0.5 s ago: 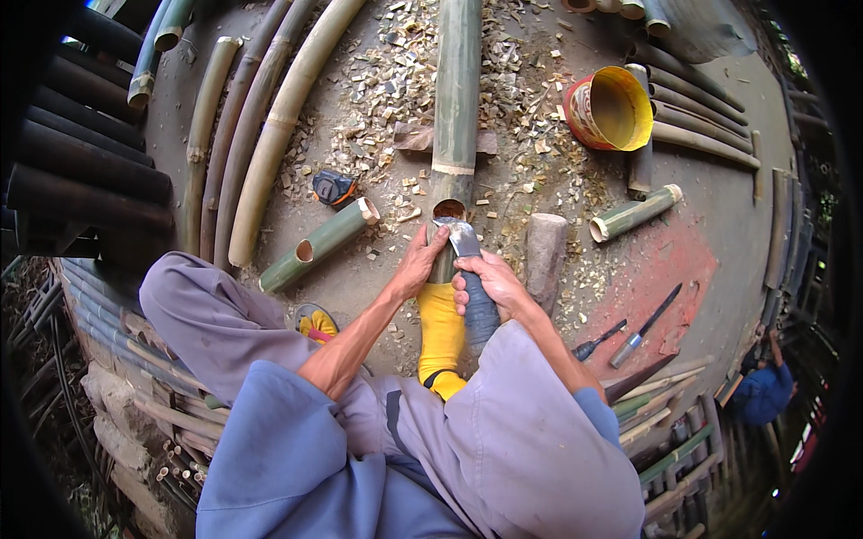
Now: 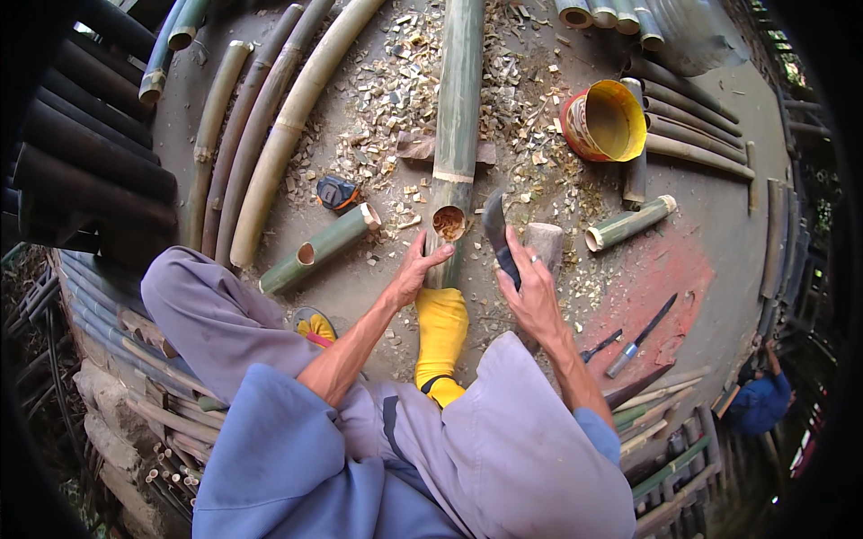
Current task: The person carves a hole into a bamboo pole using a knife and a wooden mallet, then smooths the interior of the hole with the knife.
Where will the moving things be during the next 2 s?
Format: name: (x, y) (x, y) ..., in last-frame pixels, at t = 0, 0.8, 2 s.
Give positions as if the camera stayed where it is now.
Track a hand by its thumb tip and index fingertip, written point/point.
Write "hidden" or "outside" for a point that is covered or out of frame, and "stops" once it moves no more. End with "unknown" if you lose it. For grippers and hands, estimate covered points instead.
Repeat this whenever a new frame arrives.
carving knife with dark wrapped handle: (506, 253) (502, 219) (461, 289)
left hand: (449, 245)/(438, 227) (458, 210)/(443, 221) (451, 238)/(447, 229)
right hand: (501, 270)/(509, 227) (500, 233)/(471, 212) (460, 260)/(453, 263)

